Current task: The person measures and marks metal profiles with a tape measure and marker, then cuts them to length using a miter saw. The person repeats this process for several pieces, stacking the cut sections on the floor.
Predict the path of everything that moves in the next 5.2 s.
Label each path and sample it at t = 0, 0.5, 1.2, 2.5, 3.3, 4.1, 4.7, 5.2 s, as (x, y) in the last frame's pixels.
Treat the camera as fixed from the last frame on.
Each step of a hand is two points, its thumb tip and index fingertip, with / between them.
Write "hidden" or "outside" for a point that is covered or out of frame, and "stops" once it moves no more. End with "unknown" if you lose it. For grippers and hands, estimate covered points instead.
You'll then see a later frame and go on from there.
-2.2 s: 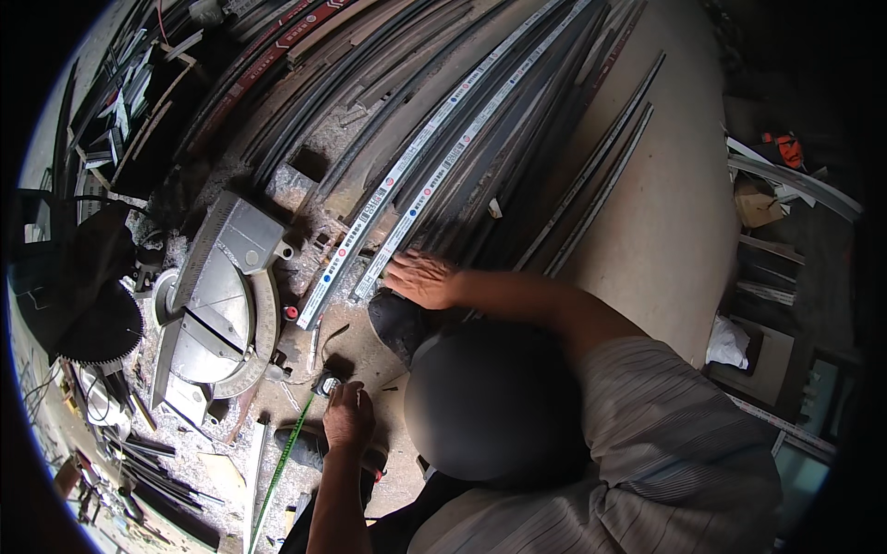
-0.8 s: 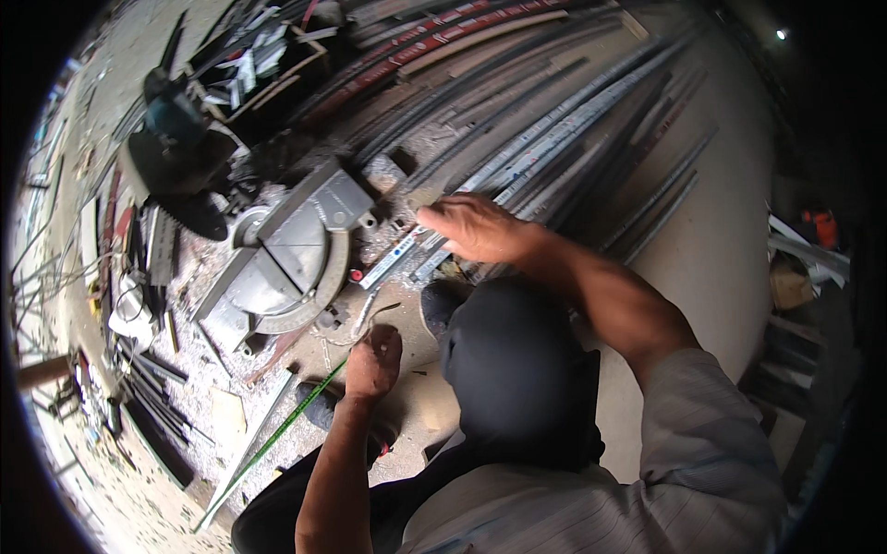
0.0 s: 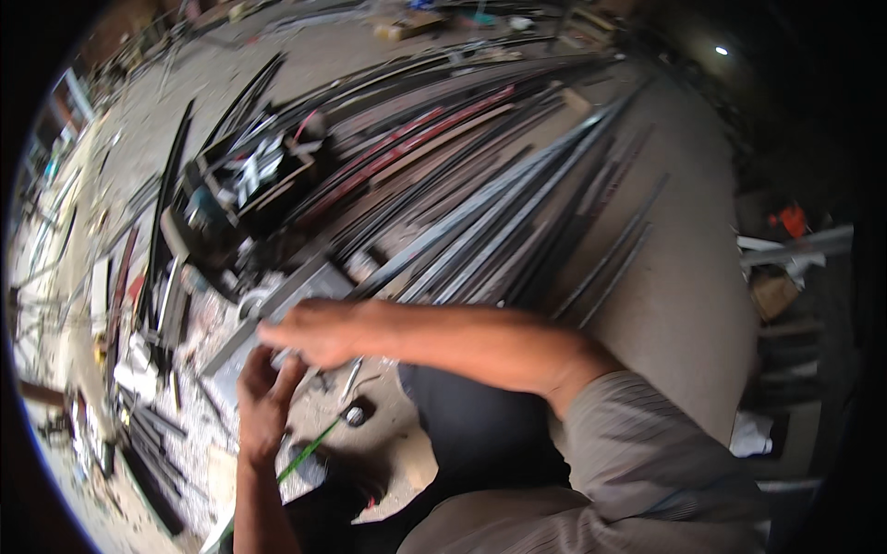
long metal profile with white label film: (450, 222) (479, 218) (473, 245) (418, 250) (373, 264) (389, 249) (370, 241) (360, 246)
left hand: (297, 363)/(291, 349) (290, 384)/(283, 375) (234, 459)/(227, 449) (254, 419)/(248, 416) (292, 354)/(287, 354) (272, 351)/(287, 366) (273, 344)/(285, 351) (274, 329)/(287, 334)
right hand: (298, 353)/(281, 341) (304, 384)/(307, 342) (466, 216)/(468, 224) (433, 220)/(431, 230) (371, 288)/(365, 269) (384, 274)/(383, 258) (369, 260)/(369, 248) (373, 253)/(371, 239)

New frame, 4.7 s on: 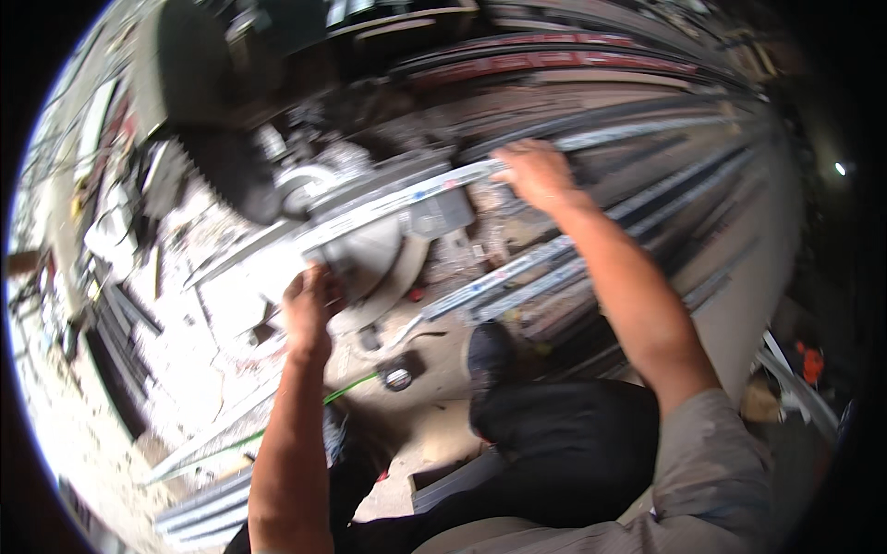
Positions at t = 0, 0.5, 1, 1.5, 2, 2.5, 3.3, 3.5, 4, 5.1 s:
long metal profile with white label film: (520, 159) (501, 158) (489, 158) (486, 160) (483, 158) (477, 158) (485, 156) (484, 156) (484, 155) (499, 153)
miter saw head with teal handle: (215, 97) (215, 97) (215, 97) (215, 97) (215, 97) (215, 97) (215, 97) (215, 97) (215, 97) (240, 82)
left hand: (315, 260)/(331, 270) (321, 233)/(339, 243) (320, 226)/(339, 236) (320, 227)/(339, 237) (323, 227)/(342, 235) (323, 241)/(319, 239) (333, 275)/(321, 263) (359, 294)/(355, 284) (408, 301)/(400, 285) outside
right hand: (496, 177)/(499, 159) (503, 169)/(505, 147) (472, 175)/(465, 137) (454, 178)/(448, 139) (457, 174)/(451, 142) (460, 174)/(453, 142) (459, 170)/(452, 142) (459, 171)/(452, 145) stops

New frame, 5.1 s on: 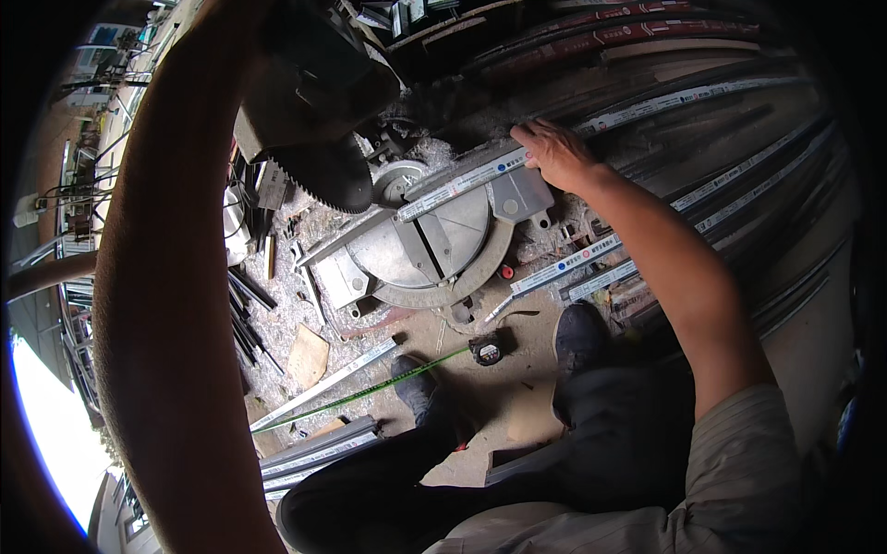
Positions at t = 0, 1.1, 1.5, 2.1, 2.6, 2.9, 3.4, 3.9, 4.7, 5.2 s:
long metal profile with white label film: (568, 136) (578, 128) stops
miter saw head with teal handle: (312, 104) (325, 147) (349, 178) (366, 197) (397, 193) (407, 197) (414, 197) (418, 197) (425, 205) (430, 210)
left hand: outside (363, 78)/(366, 69) (398, 146)/(338, 115) (443, 214)/(342, 177) (480, 228)/(363, 189) (487, 240)/(380, 196) (496, 246)/(380, 201) (498, 251)/(391, 205) (506, 266)/(406, 224) (510, 275)/(413, 235)

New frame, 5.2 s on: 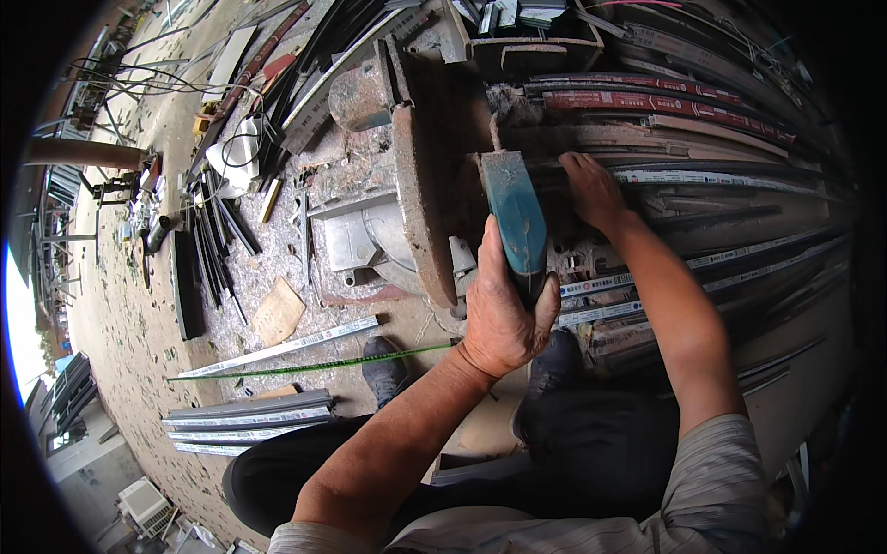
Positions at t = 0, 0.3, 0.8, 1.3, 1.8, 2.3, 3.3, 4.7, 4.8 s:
long metal profile with white label film: (621, 176) (622, 177) (623, 175) (617, 174) (614, 176) (620, 190) (622, 207) (530, 233) (541, 232)
miter saw head with teal handle: (466, 202) (468, 206) (470, 213) (462, 202) (446, 54) (435, 52) (453, 58) stops
left hand: (545, 282)/(481, 215) (546, 286)/(486, 218) (543, 298)/(490, 234) (537, 288)/(479, 217) outside outside (322, 293)/(326, 289) (365, 335)/(372, 338) (367, 337)/(375, 339)
right hand: (578, 180)/(564, 161) (577, 178)/(566, 162) (575, 180)/(565, 163) (569, 181)/(561, 160) (559, 185)/(555, 157) (567, 203)/(564, 153) (549, 227)/(545, 206) (457, 230)/(466, 225) (482, 236)/(493, 226)

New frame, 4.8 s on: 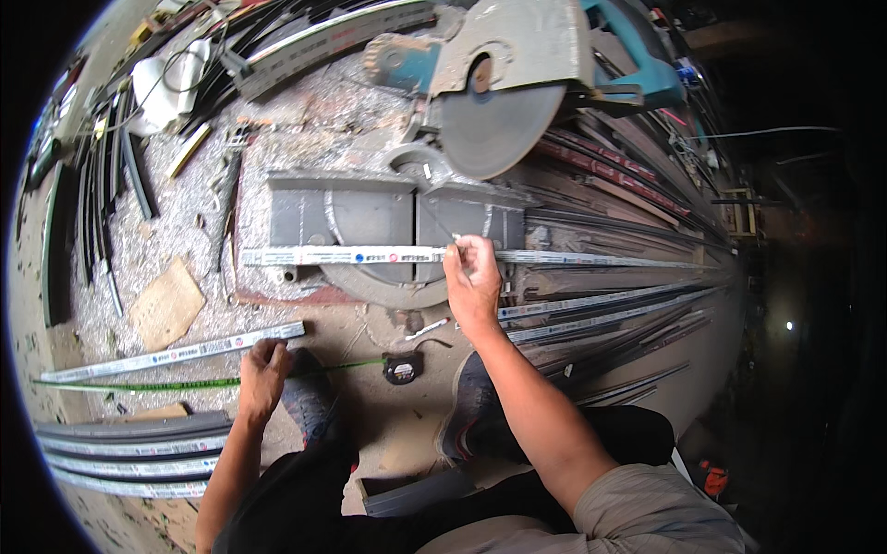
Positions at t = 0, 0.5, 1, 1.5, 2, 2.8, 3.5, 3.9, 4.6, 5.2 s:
long metal profile with white label film: (485, 256) (458, 249) (458, 249) (458, 248) (449, 250) (341, 247) (286, 255) (254, 264) (261, 266) (271, 263)
black tape measure with green blade: (402, 368) (402, 368) (398, 371) (396, 382) (406, 414) (410, 412) (426, 398) (440, 373) (517, 298) (528, 279)
left hand: (282, 347)/(288, 349) (292, 340)/(294, 340) (277, 320)/(282, 323) (259, 246)/(270, 257) (262, 249)/(270, 260) (195, 254)/(215, 262) (132, 268)/(147, 269) (165, 297)/(164, 290) (252, 283)/(234, 260) (260, 292)/(244, 257)
right hand: (449, 251)/(459, 243) (554, 234)/(541, 235) (405, 392)/(399, 355) (401, 397)/(397, 364) (412, 430)/(410, 405) (416, 431)/(406, 394) (427, 413)/(419, 385) (436, 377)/(430, 363) (509, 299)/(506, 296) (520, 282)/(521, 281)

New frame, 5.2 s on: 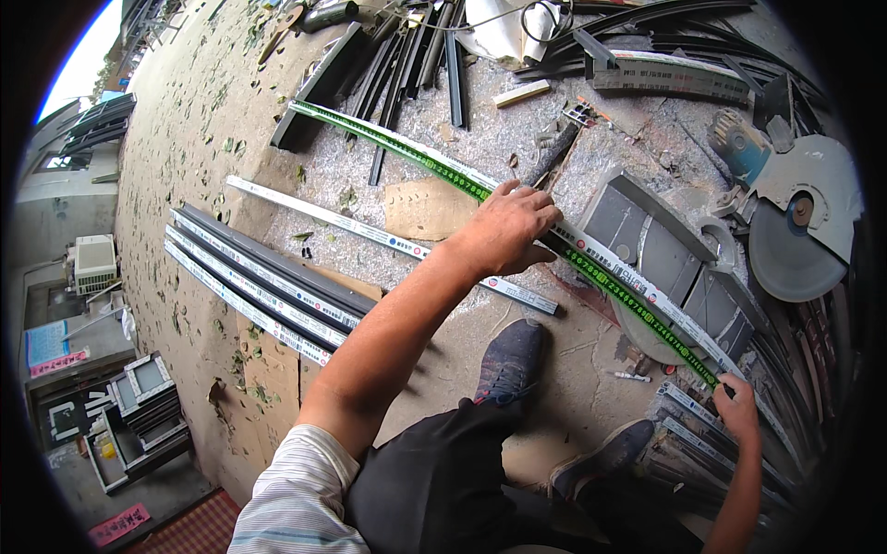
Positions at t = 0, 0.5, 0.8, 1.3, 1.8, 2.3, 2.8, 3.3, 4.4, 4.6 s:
long metal profile with white label film: (575, 241) (576, 238) (576, 236) (574, 234) (577, 236) (631, 280) (641, 280) (651, 287) stops
black tape measure with green blade: (728, 389) (729, 385) (734, 385) (729, 376) (729, 376) (723, 372) (688, 338) (684, 329) (684, 320) (683, 319)
left hand: (551, 258)/(556, 220) (545, 245)/(554, 216) (539, 240)/(550, 205) (537, 232)/(550, 205) (536, 228)/(548, 206) (525, 216)/(531, 199) (451, 173)/(464, 157) (449, 176)/(461, 152) (596, 316)/(638, 281) (602, 320)/(643, 282)
right hand: (718, 387)/(717, 386) (721, 382)/(719, 382) (725, 382)/(724, 384) (719, 376)/(720, 371) (720, 372)/(721, 369) (715, 367)/(716, 360) (681, 333)/(681, 328) (679, 327)/(686, 321) (676, 319)/(686, 319) (675, 320)/(683, 319)

